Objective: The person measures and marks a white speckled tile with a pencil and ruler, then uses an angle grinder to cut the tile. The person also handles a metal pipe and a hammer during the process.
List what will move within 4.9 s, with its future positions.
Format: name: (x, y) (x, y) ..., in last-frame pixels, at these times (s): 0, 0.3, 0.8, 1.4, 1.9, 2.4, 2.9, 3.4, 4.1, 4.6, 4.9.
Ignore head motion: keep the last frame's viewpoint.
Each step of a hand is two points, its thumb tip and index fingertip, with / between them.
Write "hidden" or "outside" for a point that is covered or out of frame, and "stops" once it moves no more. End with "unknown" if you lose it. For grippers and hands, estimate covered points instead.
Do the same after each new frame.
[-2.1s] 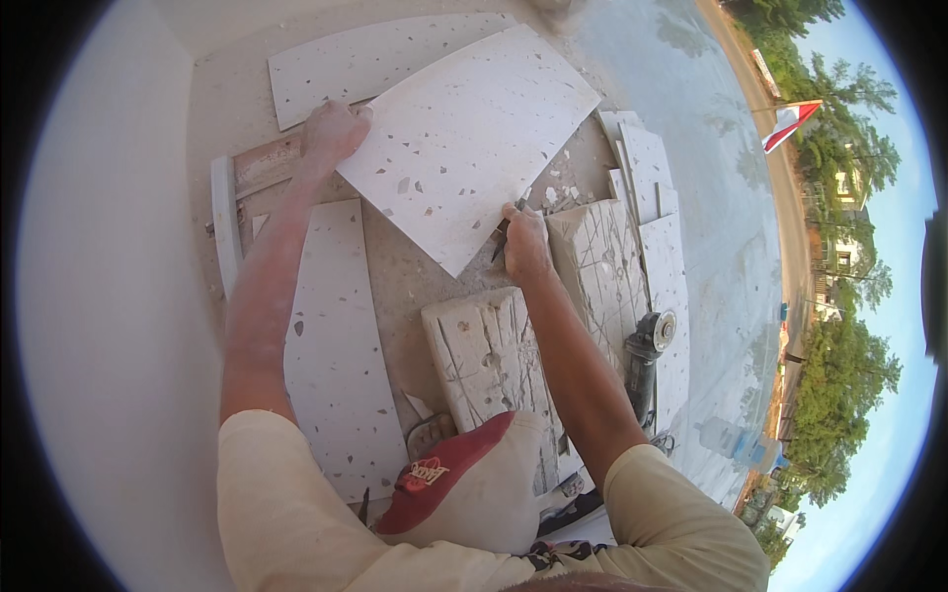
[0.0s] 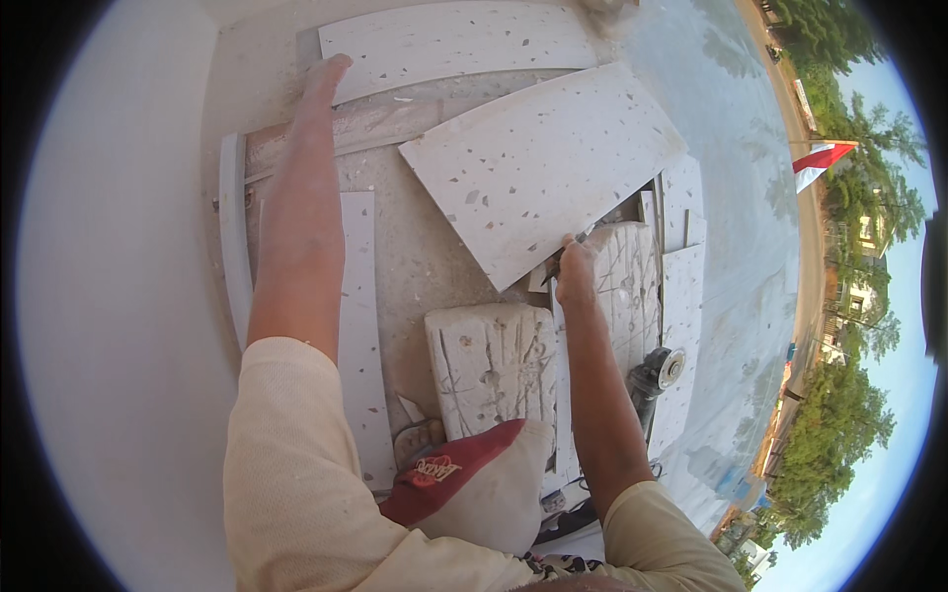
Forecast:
wide white speckled tile: (544, 167) (540, 166) (522, 167) stops
long white speckled tile: (459, 43) (456, 43) (429, 35) (457, 47) (470, 53) (476, 55) (471, 61) (455, 50) stops
black pencil with white end: (564, 256) (563, 257) (555, 259) hidden hidden hidden hidden hidden (484, 98) (476, 104) (432, 34)
left hand: (349, 61)/(335, 68) (346, 61)/(332, 68) (331, 64)/(302, 57) (349, 69)/(342, 23) (362, 79)/(352, 42) (396, 82)/(357, 53) (367, 89)/(327, 59) (360, 53)/(328, 30) (366, 46)/(338, 26) (354, 43)/(326, 29) (359, 43)/(329, 31)
right hand: (563, 234)/(557, 230) (561, 237)/(554, 233) (558, 240)/(548, 239) (619, 258)/(611, 251) (615, 255)/(609, 253) (616, 255)/(609, 251) (615, 256)/(609, 251) (614, 230)/(606, 225) (495, 73)/(498, 77) (497, 76)/(494, 80) (490, 67)/(489, 74)

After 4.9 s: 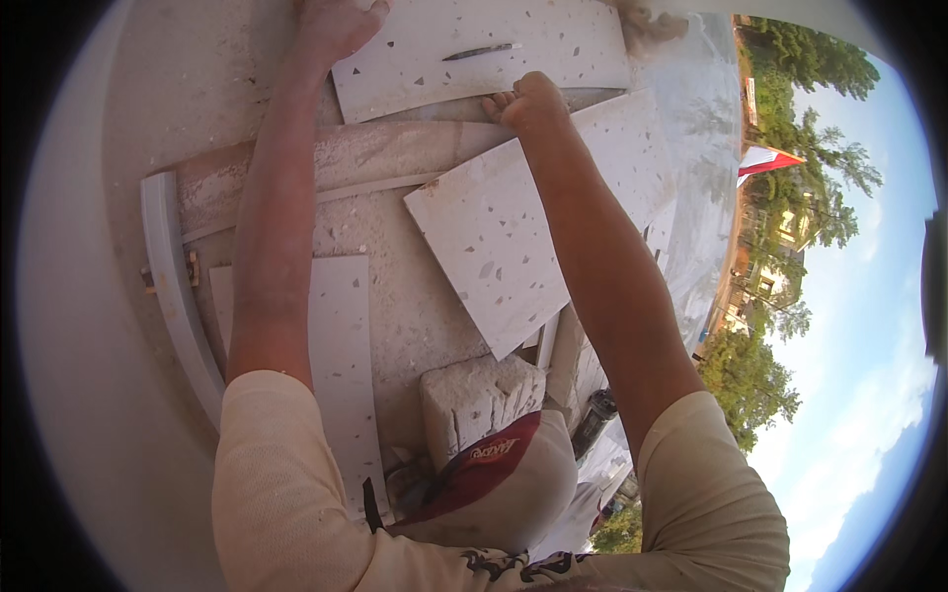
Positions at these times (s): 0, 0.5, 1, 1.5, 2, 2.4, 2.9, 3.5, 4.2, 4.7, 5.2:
long white speckled tile: (481, 44) (476, 38) (477, 39) (444, 50) (485, 34) (482, 32) (467, 24) (492, 23) (499, 50) (546, 153) (577, 444)
black pencil with white end: (480, 52) (480, 52) (480, 52) (491, 15) (527, 62) (540, 55) (547, 56) (495, 68) (510, 86) (631, 148) (652, 411)
left hand: (366, 1)/outside outside outside outside outside outside outside outside outside (390, 71)/(308, 80) (452, 468)/(428, 466)
right hand: (524, 77)/(515, 79) (518, 74)/(519, 77) (500, 51)/(516, 57) (456, 26)/(468, 32) (517, 72)/(515, 73) (527, 65)/(520, 64) (539, 68)/(519, 64) (478, 78)/(450, 65) (497, 89)/(467, 69) (631, 202)/(587, 179) (642, 476)/(612, 454)

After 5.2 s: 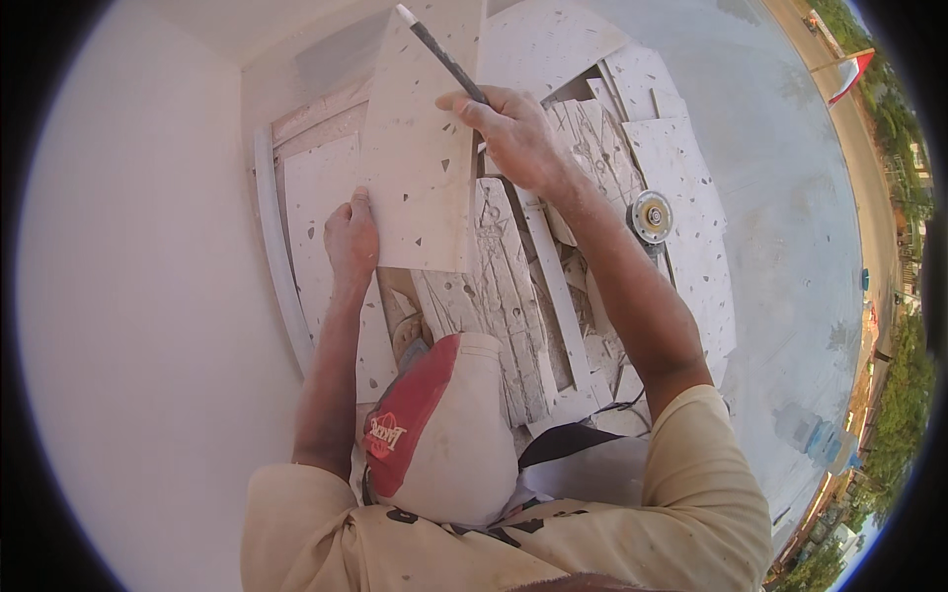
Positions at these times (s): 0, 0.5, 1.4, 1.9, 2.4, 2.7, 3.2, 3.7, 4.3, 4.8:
long white speckled tile: (422, 126) (584, 425) (526, 467) (491, 440) (482, 419) (474, 367) (469, 386) (472, 382) (477, 369) (515, 409)
black pencil with white end: (447, 62) (540, 291) (500, 369) (470, 377) (487, 353) (543, 273) (526, 251) (517, 180) (550, 171) (672, 331)
left hand: (358, 189)/(367, 224) (380, 337)/(386, 356) (373, 393)/(362, 388) (374, 393)/(364, 388) (376, 383)/(370, 383) (381, 375)/(377, 377) (377, 404)/(358, 398) (399, 423)/(400, 415) (376, 418)/(370, 407) (291, 307)/(269, 294)
right hand: (460, 101)/(458, 122) (550, 337)/(536, 332) (501, 395)/(480, 383) (481, 398)/(464, 387) (502, 377)/(494, 369) (558, 290)/(547, 286) (548, 273)/(553, 252) (542, 198)/(540, 186) (561, 188)/(567, 182) (637, 332)/(631, 340)

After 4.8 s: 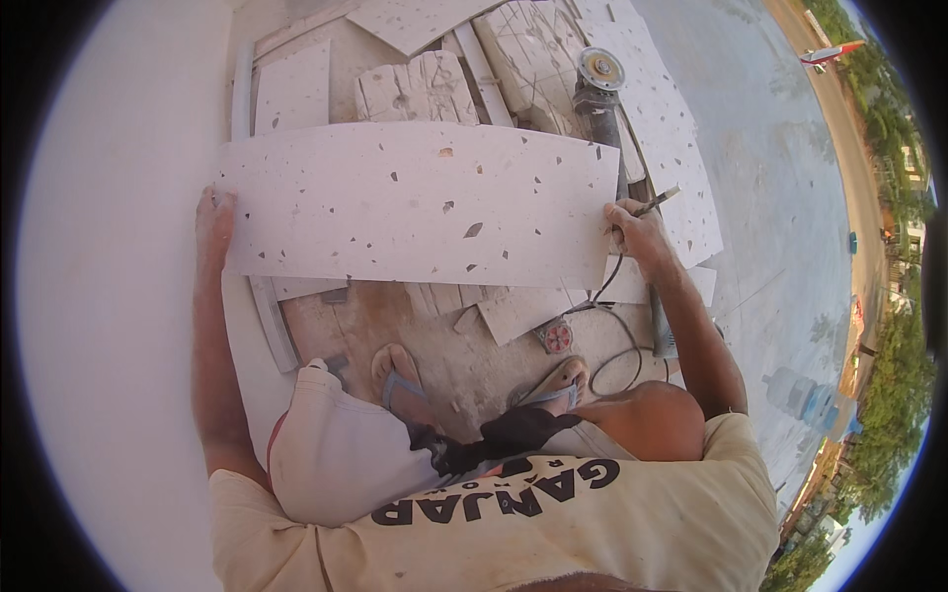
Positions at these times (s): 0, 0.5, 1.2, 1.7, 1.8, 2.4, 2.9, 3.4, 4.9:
long white speckled tile: (422, 201) (472, 189) (488, 204) (501, 233) stops
black pencil with white end: (649, 206) (572, 347) (562, 346) (580, 339) (558, 350) (607, 340) (567, 326) (615, 286) (593, 299)
round red and black tape measure: (555, 336) (555, 336) (555, 336) (555, 336) (554, 337) (579, 353) (558, 336) (613, 295) (592, 308)
left hand: (230, 191)/(214, 186) (415, 39)/(405, 19) (438, 48)/(432, 22) (334, 228)/(327, 211) (355, 241)/(348, 224) (531, 357)/(533, 337) (511, 350)/(497, 347) (454, 345)/(445, 352) (571, 312)/(573, 297)
right hand: (606, 207)/(601, 220) (536, 343)/(532, 355) (531, 347)/(530, 359) (568, 334)/(577, 311) (551, 346)/(568, 315) (577, 353)/(572, 338) (551, 345)/(562, 321) (608, 298)/(623, 282) (580, 313)/(607, 302)

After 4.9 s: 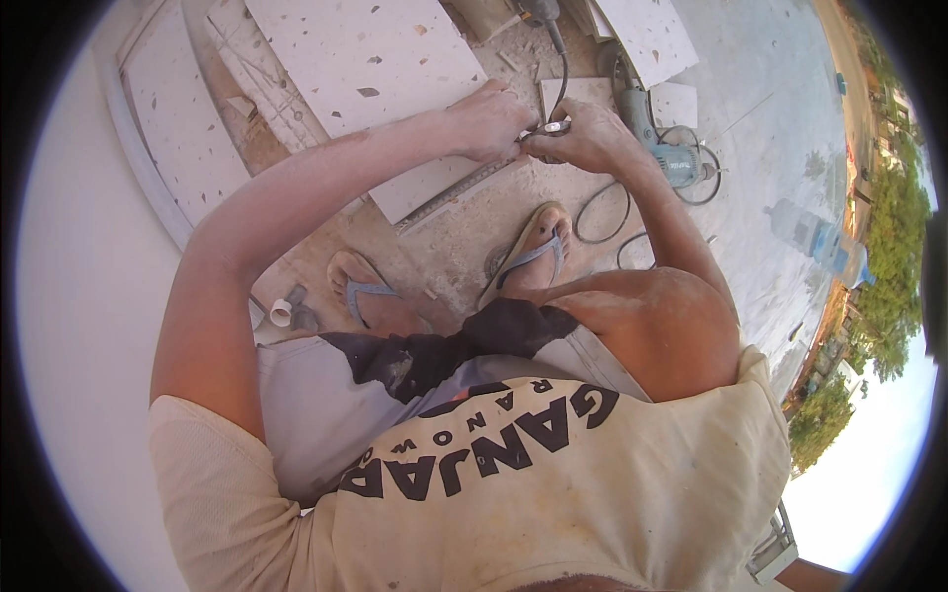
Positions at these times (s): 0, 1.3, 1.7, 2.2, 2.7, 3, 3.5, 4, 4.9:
black pencil with white end: (545, 130) (599, 169) (585, 179) (576, 174) (583, 181) (578, 189) (581, 188) (606, 174) (587, 159)
round red and black tape measure: (544, 139) (553, 144) (549, 149) (552, 152) (549, 156) (545, 156) (551, 157) (571, 150) (551, 138)
left hand: (523, 151)/(521, 133) (524, 156)/(522, 136) (523, 145)/(514, 135) (525, 147)/(516, 139) (511, 157)/(519, 141) (507, 157)/(519, 139) (518, 162)/(530, 145) (518, 157)/(522, 146) (427, 188)/(415, 184)
right hand: (531, 149)/(565, 131) (561, 156)/(554, 161) (550, 174)/(548, 161) (544, 171)/(563, 142) (530, 176)/(563, 145) (525, 179)/(564, 147) (530, 180)/(568, 146) (555, 164)/(592, 145) (535, 150)/(569, 136)

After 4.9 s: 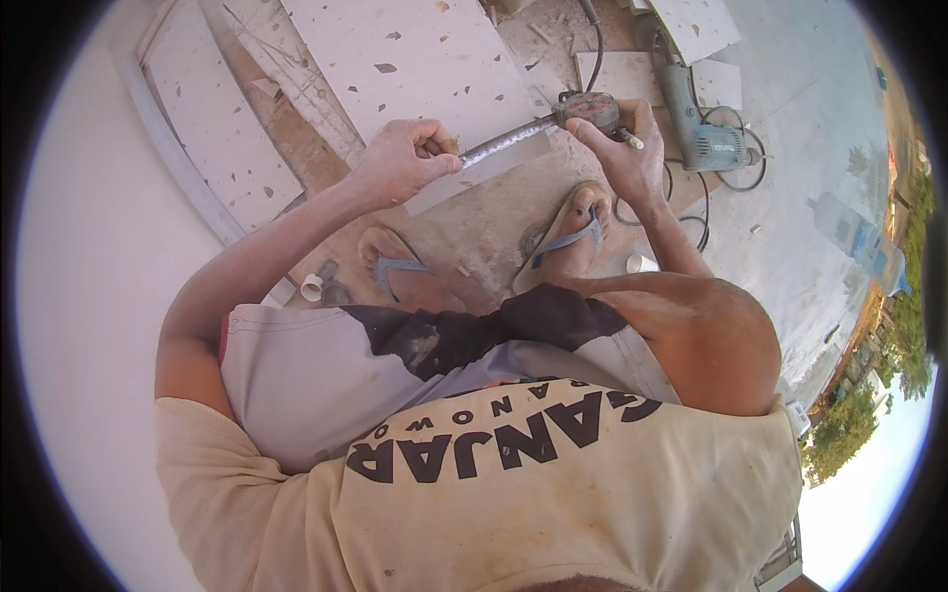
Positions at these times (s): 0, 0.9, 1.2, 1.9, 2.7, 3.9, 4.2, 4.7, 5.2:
black pencil with white end: (627, 138) (620, 137) (619, 134) (623, 129) (628, 125) (597, 156) stops
left hand: (458, 163)/(447, 159) (417, 181)/(408, 154) (514, 118)/(538, 61) (561, 121)/(595, 82) (559, 108)/(602, 79) (556, 119)/(602, 79) stops
right hand: (571, 126)/(608, 112) (564, 129)/(611, 109) (563, 129)/(611, 108) (566, 126)/(610, 108) (571, 123)/(620, 100) (581, 152)/(578, 141) stops

